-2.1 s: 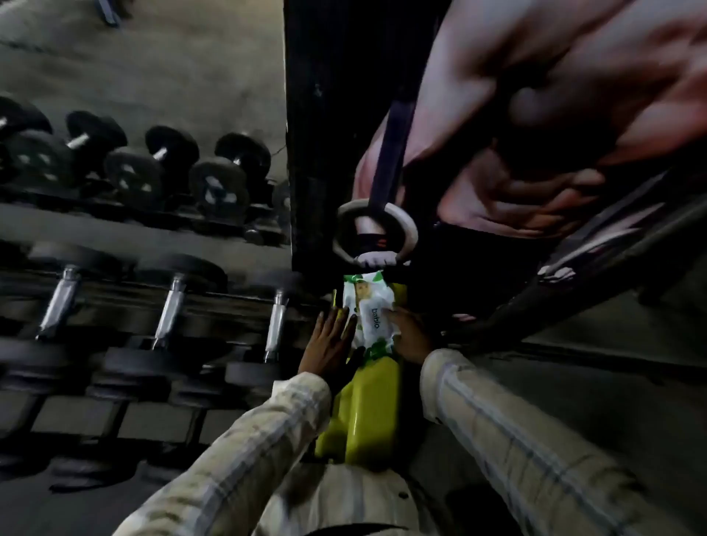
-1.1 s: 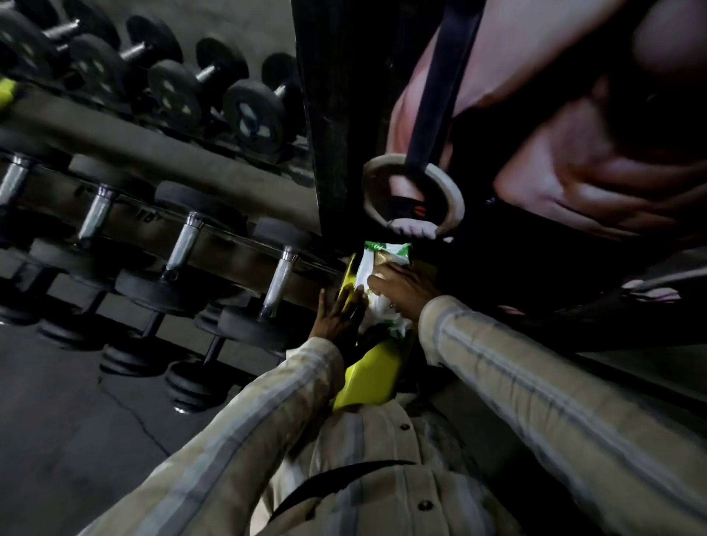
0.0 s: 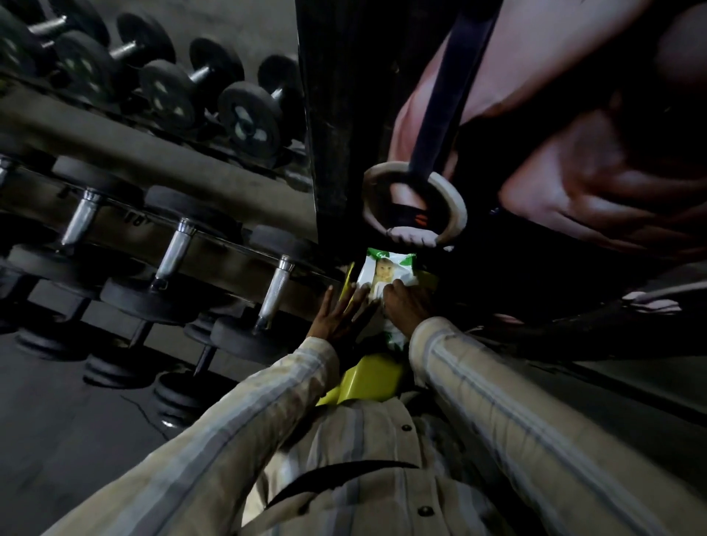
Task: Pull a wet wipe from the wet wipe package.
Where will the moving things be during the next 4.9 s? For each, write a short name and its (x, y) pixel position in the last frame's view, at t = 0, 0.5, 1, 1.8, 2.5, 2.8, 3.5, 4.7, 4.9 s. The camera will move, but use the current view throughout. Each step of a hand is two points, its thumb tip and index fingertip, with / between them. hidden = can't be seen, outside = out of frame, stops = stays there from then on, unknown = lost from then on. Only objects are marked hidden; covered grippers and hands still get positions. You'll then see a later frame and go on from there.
white wet wipe: hidden hidden hidden hidden hidden hidden (409, 284) (389, 320) (378, 349)
left hand: (374, 343)/(371, 302) (382, 335)/(374, 296) (386, 333)/(379, 291) (386, 331)/(378, 291) (384, 330)/(378, 292) (387, 329)/(379, 291) (382, 333)/(382, 293) (381, 329)/(380, 328) (365, 350)/(371, 348)
right hand: (401, 326)/(401, 316) (392, 297)/(396, 298) (395, 299)/(397, 299) (386, 304)/(394, 312) (389, 306)/(391, 300) (385, 300)/(386, 294) (401, 287)/(400, 290) (394, 342)/(397, 336) (377, 369)/(379, 354)

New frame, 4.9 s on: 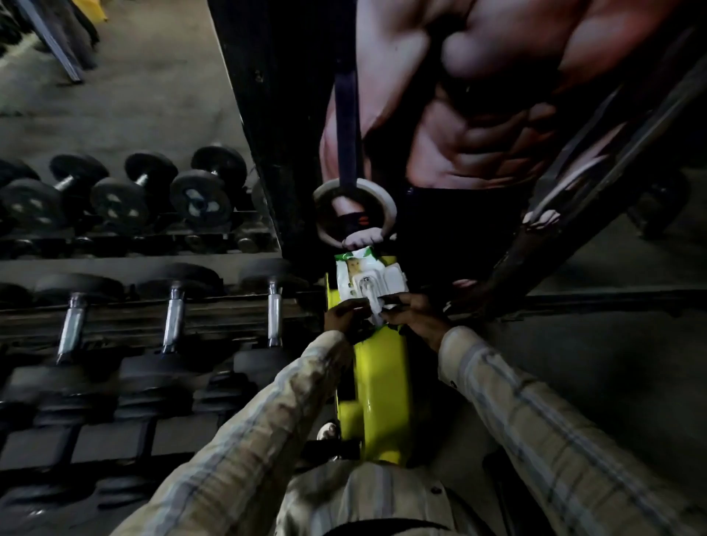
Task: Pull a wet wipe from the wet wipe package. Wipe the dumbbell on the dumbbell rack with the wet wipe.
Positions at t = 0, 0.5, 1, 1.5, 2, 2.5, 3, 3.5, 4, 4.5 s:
white wet wipe: (374, 305) (326, 373) (270, 407) (182, 398) (155, 398) (151, 376) (176, 330) (176, 321) (234, 327) (238, 315)
left hand: (365, 316)/(369, 307) (313, 379)/(311, 378) (252, 433)/(249, 396) (168, 376)/(182, 384) (156, 376)/(148, 382) (146, 392)/(142, 365) (161, 330)/(146, 336) (177, 334)/(166, 336) (204, 355)/(188, 339) (260, 343)/(237, 342)
right hand: (380, 318)/(377, 306) (345, 379)/(354, 376) (292, 390)/(289, 367) (180, 392)/(176, 361) (154, 403)/(177, 366) (162, 387)/(166, 361) (191, 320)/(197, 313) (184, 313)/(184, 312) (237, 319)/(236, 315) (246, 310)/(242, 311)

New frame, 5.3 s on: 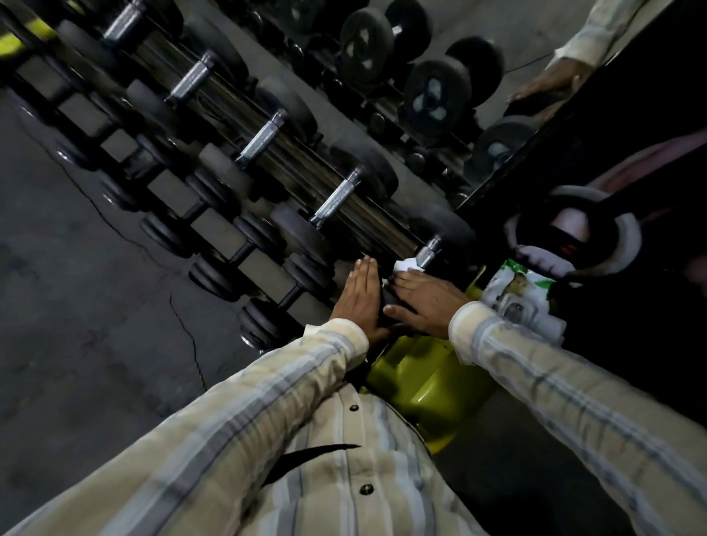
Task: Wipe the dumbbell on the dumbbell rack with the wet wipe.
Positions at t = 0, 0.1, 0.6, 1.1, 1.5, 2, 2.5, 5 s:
white wet wipe: (407, 266) (416, 256) (425, 252) (412, 266) (423, 255) (418, 254) (418, 259) (454, 278)
right hand: (386, 304)/(390, 286) (396, 287)/(402, 272) (394, 279)/(402, 272) (388, 295)/(390, 286) (407, 278)/(406, 259) (397, 268)/(418, 266) (389, 284)/(399, 265) (456, 274)/(455, 268)

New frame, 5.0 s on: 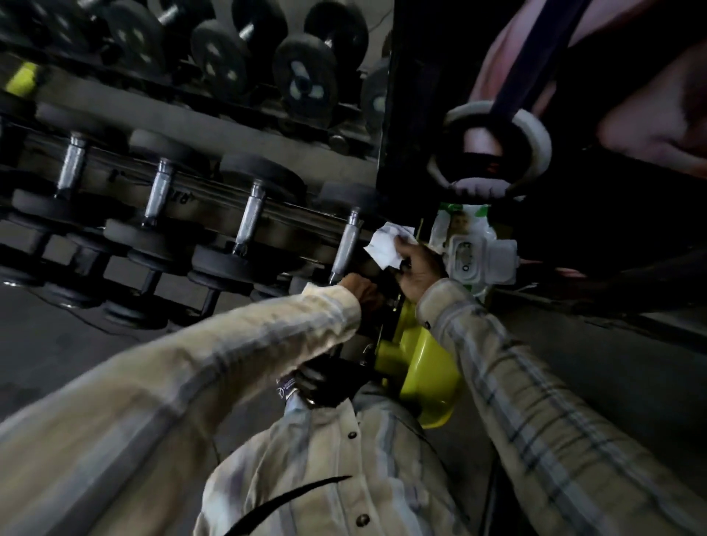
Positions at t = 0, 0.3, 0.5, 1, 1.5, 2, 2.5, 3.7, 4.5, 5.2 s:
white wet wipe: (389, 245) (383, 244) (373, 239) (345, 239) (342, 239) (340, 250) (340, 248) (331, 274) (348, 245) (344, 265)
right hand: (387, 242)/(387, 236) (381, 240)/(381, 242) (373, 237)/(371, 235) (355, 252)/(348, 235) (334, 265)/(344, 240) (316, 291)/(348, 278) (334, 276)/(343, 248) (333, 256)/(335, 272) (334, 219)/(338, 232) (342, 254)/(334, 266)

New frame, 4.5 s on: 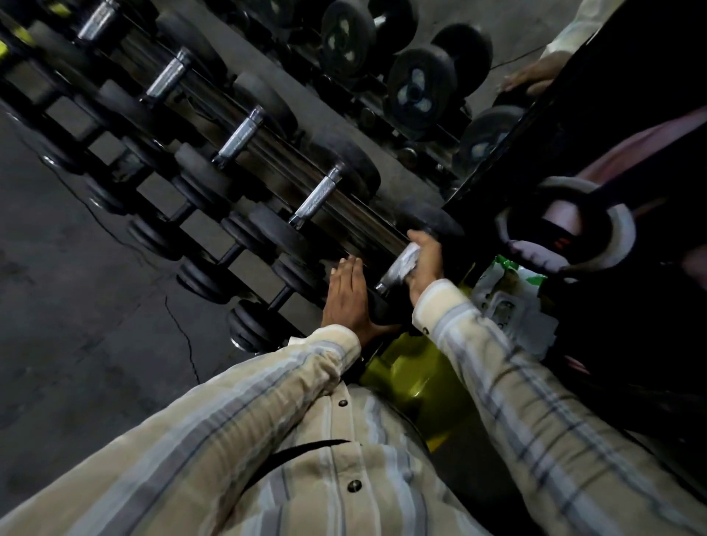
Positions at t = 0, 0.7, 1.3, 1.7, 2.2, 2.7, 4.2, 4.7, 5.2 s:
white wet wipe: (405, 261) (390, 277) (390, 264) (398, 259) (410, 253) (397, 269) hidden hidden (286, 192)
left hand: (406, 324)/(355, 262) (405, 326)/(355, 261) (398, 326)/(357, 264) (398, 323)/(356, 262) (390, 318)/(353, 264) (405, 323)/(357, 260) (236, 180)/(212, 146) (219, 177)/(201, 147) (225, 177)/(199, 144)
right hand: (404, 232)/(401, 245) (393, 267)/(380, 274) (384, 268)/(401, 265) (375, 261)/(397, 268) (378, 282)/(406, 251) (406, 260)/(392, 265) (296, 215)/(300, 215) (263, 220)/(295, 216) (258, 214)/(294, 217)

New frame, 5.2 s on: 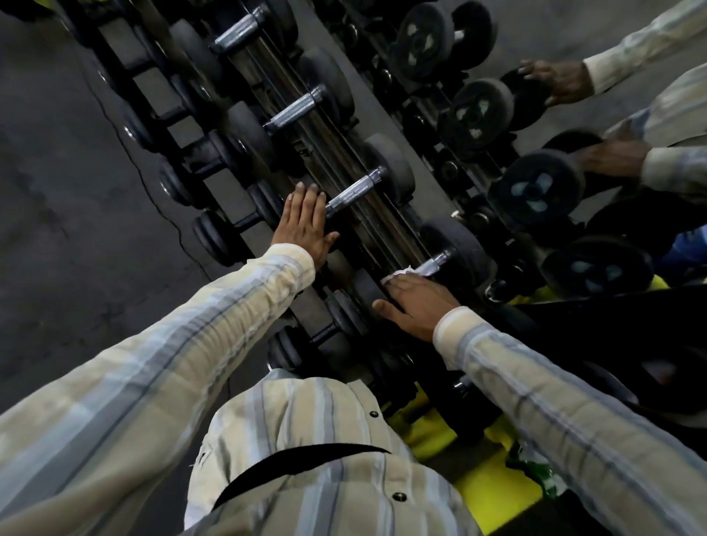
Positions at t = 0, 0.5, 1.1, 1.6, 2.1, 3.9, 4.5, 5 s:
white wet wipe: (400, 275) (416, 263) (418, 271) (403, 281) (404, 287) (469, 320) (447, 276) (437, 267)
right hand: (375, 300)/(392, 293) (382, 286)/(411, 276) (376, 280)/(415, 274) (388, 268)/(395, 277) (412, 268)/(403, 289) (464, 323)/(471, 316) (456, 277)/(453, 273) (449, 277)/(445, 272)

